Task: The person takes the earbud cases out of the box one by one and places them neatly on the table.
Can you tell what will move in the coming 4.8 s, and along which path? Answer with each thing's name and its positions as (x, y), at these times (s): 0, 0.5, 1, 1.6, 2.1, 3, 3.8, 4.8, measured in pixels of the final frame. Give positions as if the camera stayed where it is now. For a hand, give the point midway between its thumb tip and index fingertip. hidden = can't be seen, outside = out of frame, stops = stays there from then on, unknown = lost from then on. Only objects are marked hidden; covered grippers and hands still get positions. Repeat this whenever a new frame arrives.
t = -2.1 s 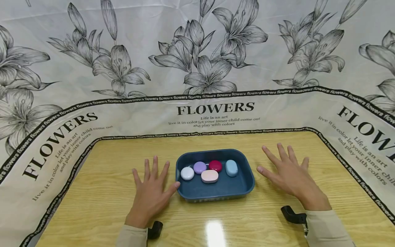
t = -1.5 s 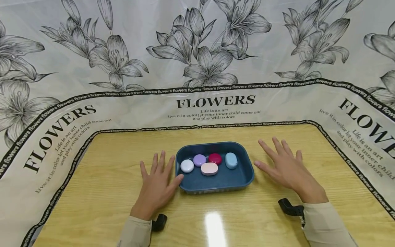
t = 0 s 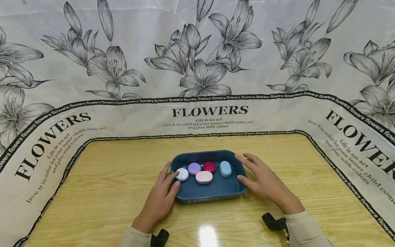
right hand: (242, 166) (239, 165) (233, 164) (233, 165) (230, 163) (229, 165) stops

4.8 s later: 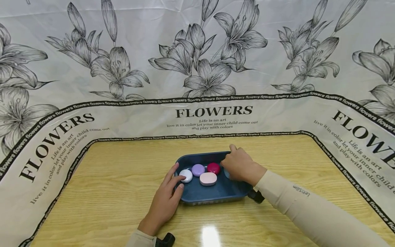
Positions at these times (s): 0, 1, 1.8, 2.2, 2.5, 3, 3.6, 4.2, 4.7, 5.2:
light blue earbud case: (227, 173) (226, 172) (223, 166) (225, 166) (226, 165) (230, 165) (237, 164) (246, 162) (253, 158) (261, 156)
right hand: (232, 169) (233, 171) (227, 166) (228, 165) (230, 163) (234, 164) (241, 164) (248, 159) (255, 156) (263, 154)

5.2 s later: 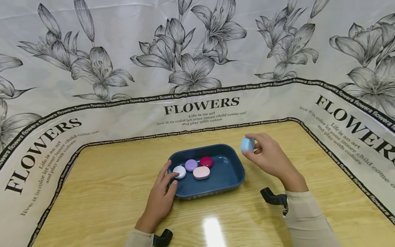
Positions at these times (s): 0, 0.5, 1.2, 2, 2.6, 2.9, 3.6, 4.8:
light blue earbud case: (248, 145) (256, 142) (259, 142) (261, 142) (266, 146) (269, 146) (271, 149) (270, 151)
right hand: (250, 144) (258, 140) (262, 138) (264, 139) (269, 143) (271, 143) (274, 149) (276, 151)

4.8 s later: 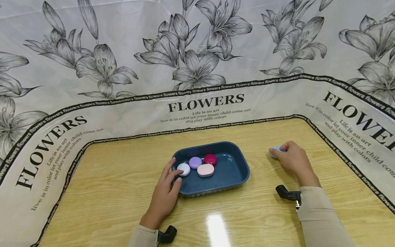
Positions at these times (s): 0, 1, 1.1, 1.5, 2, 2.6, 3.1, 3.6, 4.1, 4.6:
right hand: (281, 149) (281, 151) (281, 150) (282, 149) (284, 145) (264, 140) (248, 140) (238, 142) (226, 147) (221, 149)

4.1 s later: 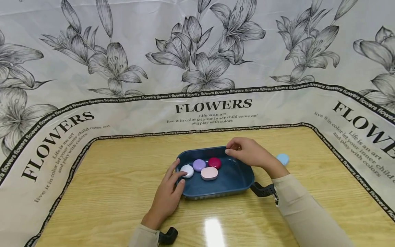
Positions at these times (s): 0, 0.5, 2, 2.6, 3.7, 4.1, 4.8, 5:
right hand: (232, 151) (226, 153) (208, 169) (210, 175) (209, 175) (208, 175) (208, 175) (208, 171)

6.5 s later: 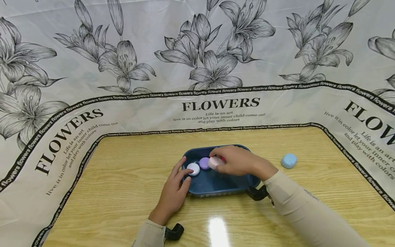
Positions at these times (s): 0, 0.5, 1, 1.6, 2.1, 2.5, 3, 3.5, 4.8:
pale pink earbud case: (215, 163) (220, 157) (226, 153) (234, 147) (240, 145) (244, 144) (253, 141) (266, 141) (274, 151)
right hand: (218, 161) (223, 156) (228, 152) (238, 146) (243, 145) (246, 142) (257, 138) (269, 138) (280, 148)

